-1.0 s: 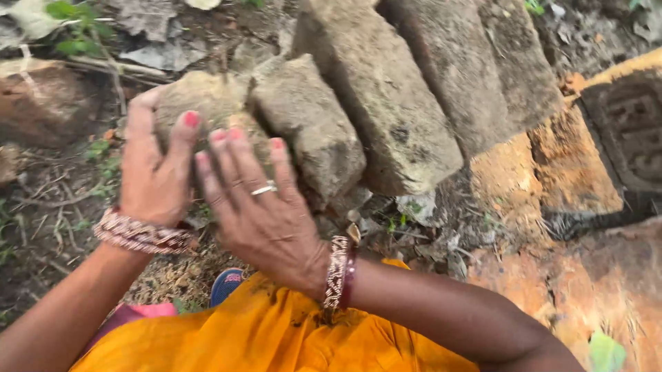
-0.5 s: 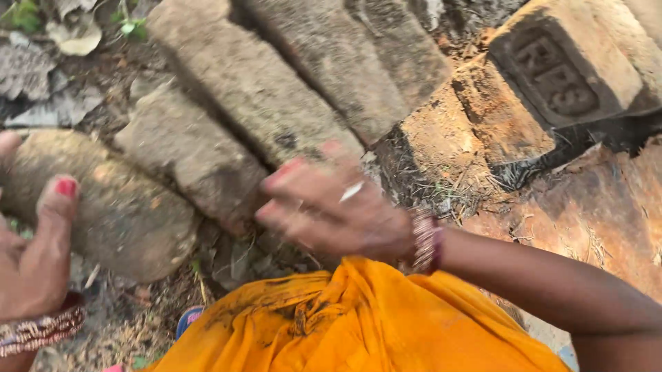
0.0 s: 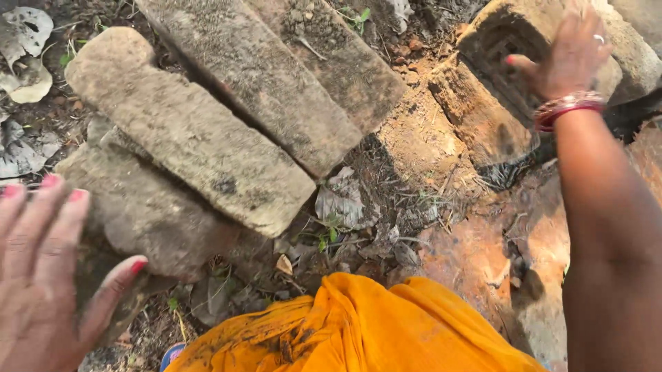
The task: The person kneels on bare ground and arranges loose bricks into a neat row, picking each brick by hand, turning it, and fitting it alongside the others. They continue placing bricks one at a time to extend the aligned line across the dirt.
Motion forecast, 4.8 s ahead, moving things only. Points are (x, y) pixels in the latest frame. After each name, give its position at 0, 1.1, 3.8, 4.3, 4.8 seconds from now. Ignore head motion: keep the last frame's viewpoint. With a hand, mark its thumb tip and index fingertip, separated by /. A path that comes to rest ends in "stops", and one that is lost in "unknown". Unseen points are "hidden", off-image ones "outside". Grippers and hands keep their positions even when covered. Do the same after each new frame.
tan brick with stamped letters: (533, 57) (528, 69) (422, 119) (437, 121) (437, 121)
plain tan brick: (629, 57) (620, 38) (473, 92) (478, 108) (498, 94)
left hand: (138, 262)/(72, 194) (164, 255)/(106, 187) unknown
right hand: (512, 65)/(573, 12) (518, 81)/(570, 32) (445, 124)/(486, 95) (479, 126)/(490, 108) (450, 49)/(470, 9)

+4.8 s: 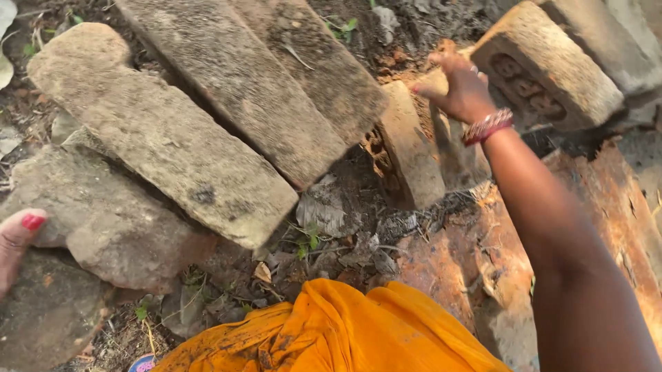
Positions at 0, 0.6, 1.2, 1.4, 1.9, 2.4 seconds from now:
tan brick with stamped letters: (407, 145) (391, 113) (404, 135) stops
plain tan brick: (457, 134) (445, 120) stops
left hand: (38, 211)/(73, 225) (70, 147)/(7, 72) (82, 153)/(22, 76) (86, 151)/(25, 76) (60, 148)/(5, 72) (81, 153)/(26, 83)
right hand: (415, 92)/(434, 56) (371, 127)/(394, 79) (373, 124)/(399, 78) (373, 131)/(396, 83) (379, 77)/(407, 47) (233, 80)/(272, 20)

